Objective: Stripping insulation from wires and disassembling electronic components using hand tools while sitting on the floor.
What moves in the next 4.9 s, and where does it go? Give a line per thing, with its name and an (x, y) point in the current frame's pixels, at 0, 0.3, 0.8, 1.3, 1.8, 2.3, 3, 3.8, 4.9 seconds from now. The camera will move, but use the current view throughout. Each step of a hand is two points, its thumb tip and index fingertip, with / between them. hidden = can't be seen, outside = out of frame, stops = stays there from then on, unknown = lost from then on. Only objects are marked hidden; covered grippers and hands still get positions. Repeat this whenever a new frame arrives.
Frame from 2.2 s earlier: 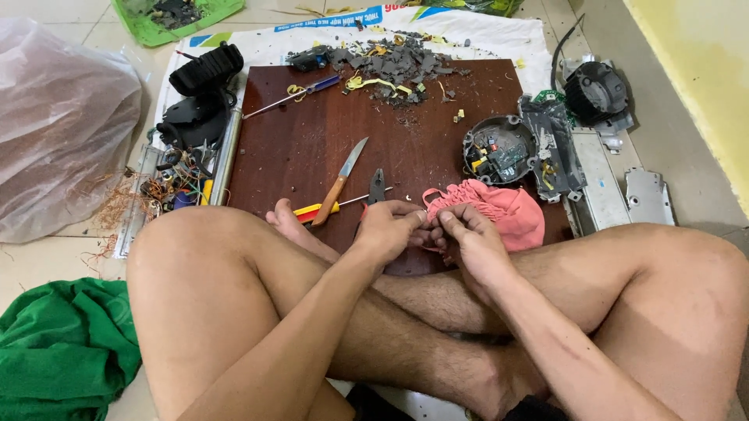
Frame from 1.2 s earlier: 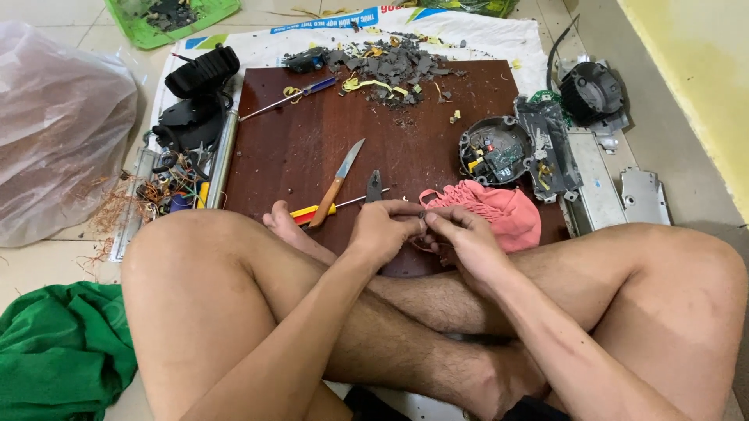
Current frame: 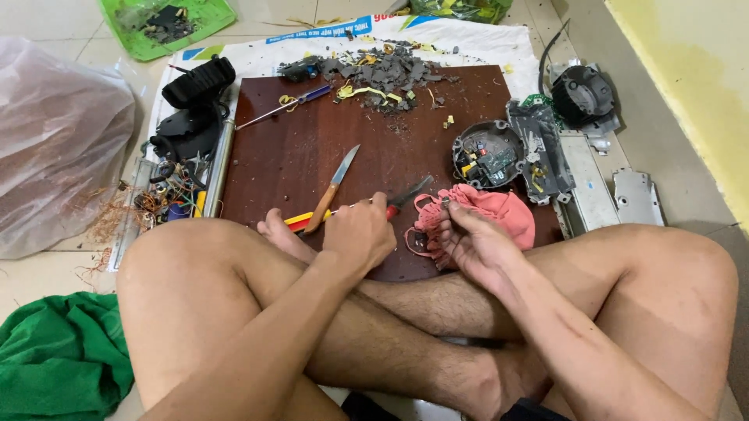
red and black handled pliers: (392, 208) (402, 214) (402, 215) (404, 213) (407, 216) (407, 215) (407, 215) (415, 192) (415, 218)
left hand: (378, 225)/(375, 214) (382, 238)/(392, 210) (375, 232)/(389, 209) (381, 234)/(396, 199) (389, 244)/(402, 207) (389, 239)/(395, 209) (396, 239)/(394, 214) (422, 209)/(414, 211) (398, 237)/(400, 215)
right hand: (454, 205)/(455, 208) (449, 210)/(449, 211) (451, 214)/(449, 215) (449, 216)/(450, 219) (448, 215)/(451, 217) (450, 214)/(452, 213) (448, 215)/(450, 211) (380, 264)/(397, 222) (454, 217)/(451, 216)

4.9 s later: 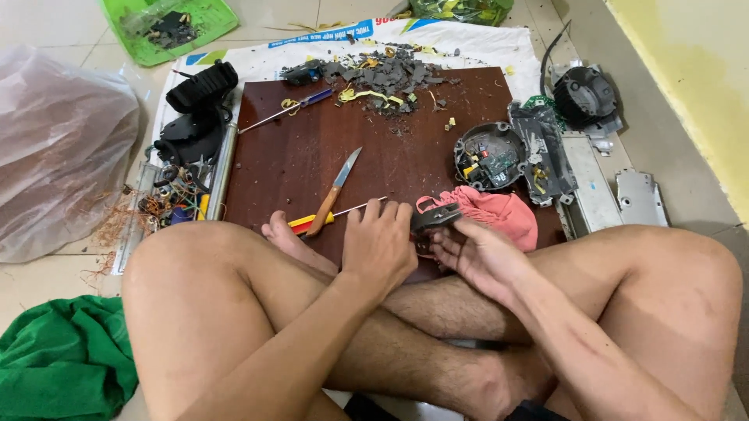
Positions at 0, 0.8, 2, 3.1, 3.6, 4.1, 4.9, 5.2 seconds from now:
red and black handled pliers: (415, 222) (401, 228) (350, 233) (389, 230) (385, 211) (399, 217) (408, 223) (408, 224)
left hand: (399, 241)/(401, 219) (410, 236)/(398, 217) (426, 235)/(423, 222) (389, 251)/(368, 229) (371, 234)/(372, 223) (379, 249)/(387, 214) (386, 249)/(394, 220) (386, 248)/(390, 228)
right hand: (455, 221)/(452, 220) (451, 219)/(451, 220) (434, 228)/(428, 223) (443, 219)/(440, 215) (457, 214)/(452, 209) (457, 216)/(453, 209) (448, 223)/(448, 214) (446, 223)/(447, 215)

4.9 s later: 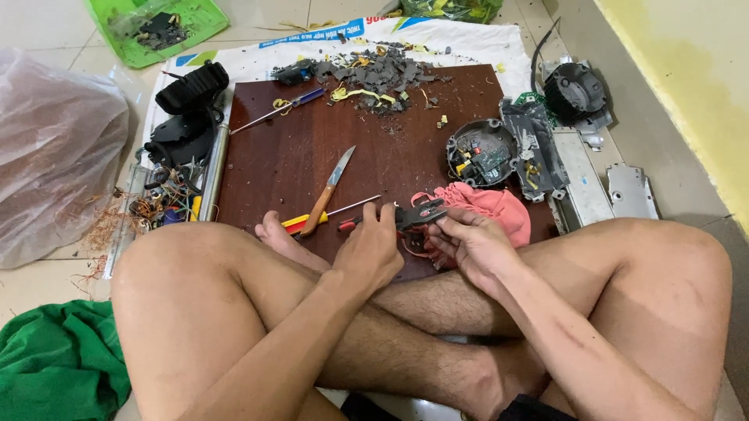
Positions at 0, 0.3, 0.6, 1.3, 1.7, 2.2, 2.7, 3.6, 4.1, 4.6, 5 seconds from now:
red and black handled pliers: (401, 221) (401, 222) (402, 221) (436, 190) (440, 191) (414, 218) (382, 213) (355, 230) stops
small wire-wound electronic component: (438, 210) (439, 212) (438, 211) hidden hidden (448, 197) (445, 211) (424, 224) (421, 227) stops
left hand: (380, 248)/(388, 219) (381, 247)/(384, 227) (384, 241)/(385, 226) (437, 219)/(425, 219) (437, 219)/(423, 219) (407, 232)/(394, 225) (372, 233)/(366, 222) (418, 231)/(418, 220) (417, 230)/(415, 222) (414, 227)/(414, 231) (416, 228)/(413, 230)
right hand: (442, 220)/(442, 211) (439, 221)/(441, 213) (440, 219)/(441, 210) (379, 263)/(388, 228) (379, 263)/(383, 235) (463, 196)/(449, 197) (450, 213)/(450, 203) (429, 226)/(428, 221) (430, 226)/(422, 233) (430, 226)/(424, 235) (437, 219)/(428, 222)

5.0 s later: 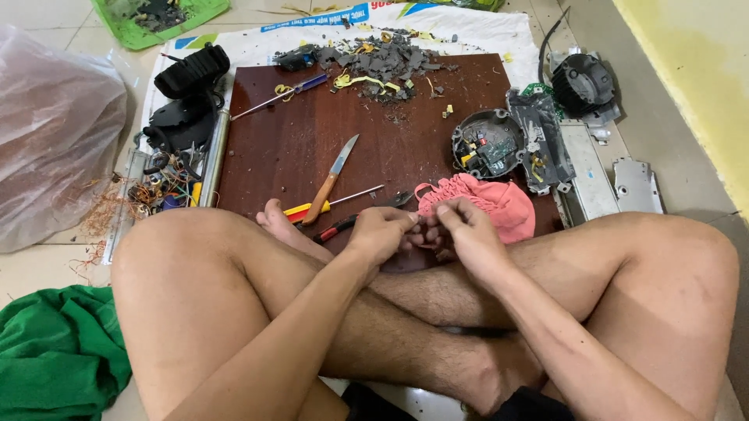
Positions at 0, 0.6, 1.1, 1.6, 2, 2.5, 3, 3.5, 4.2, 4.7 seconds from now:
right hand: (440, 210)/(430, 213) (429, 225)/(425, 214) (437, 216)/(434, 216) (430, 223)/(431, 211) (429, 221)/(436, 212) (428, 230)/(432, 221) (434, 220)/(432, 216) (432, 221)/(431, 216) (436, 212)/(431, 213) (432, 220)/(432, 216)

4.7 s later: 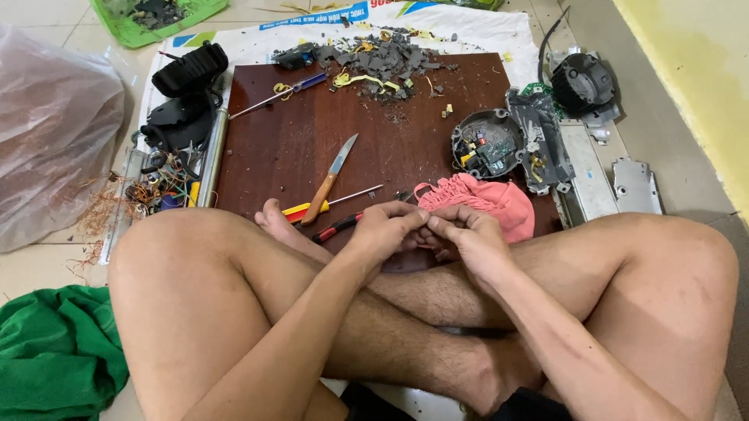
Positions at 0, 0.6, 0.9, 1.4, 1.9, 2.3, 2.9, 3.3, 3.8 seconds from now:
red and black handled pliers: (360, 216) (360, 216) (360, 216) (360, 216) (360, 216) (379, 211) (403, 199) (413, 207) (427, 210)
small wire-wound electronic component: (428, 216) (426, 215) (420, 219) (423, 220) (421, 225) (446, 197) (459, 190) stops
left hand: (426, 218)/(424, 215) (420, 225)/(419, 206) (418, 228)/(416, 206) (418, 226)/(418, 215) (412, 232)/(416, 227) (377, 230)/(363, 218) (379, 220)/(376, 209) (386, 240)/(386, 211) (404, 241)/(402, 209)
right hand: (432, 219)/(432, 215) (436, 216)/(433, 210) (426, 225)/(427, 214) (426, 226)/(430, 211) (426, 228)/(425, 218) (451, 200)/(450, 194) (467, 189)/(468, 196) (470, 192)/(469, 191) (461, 197)/(460, 194)

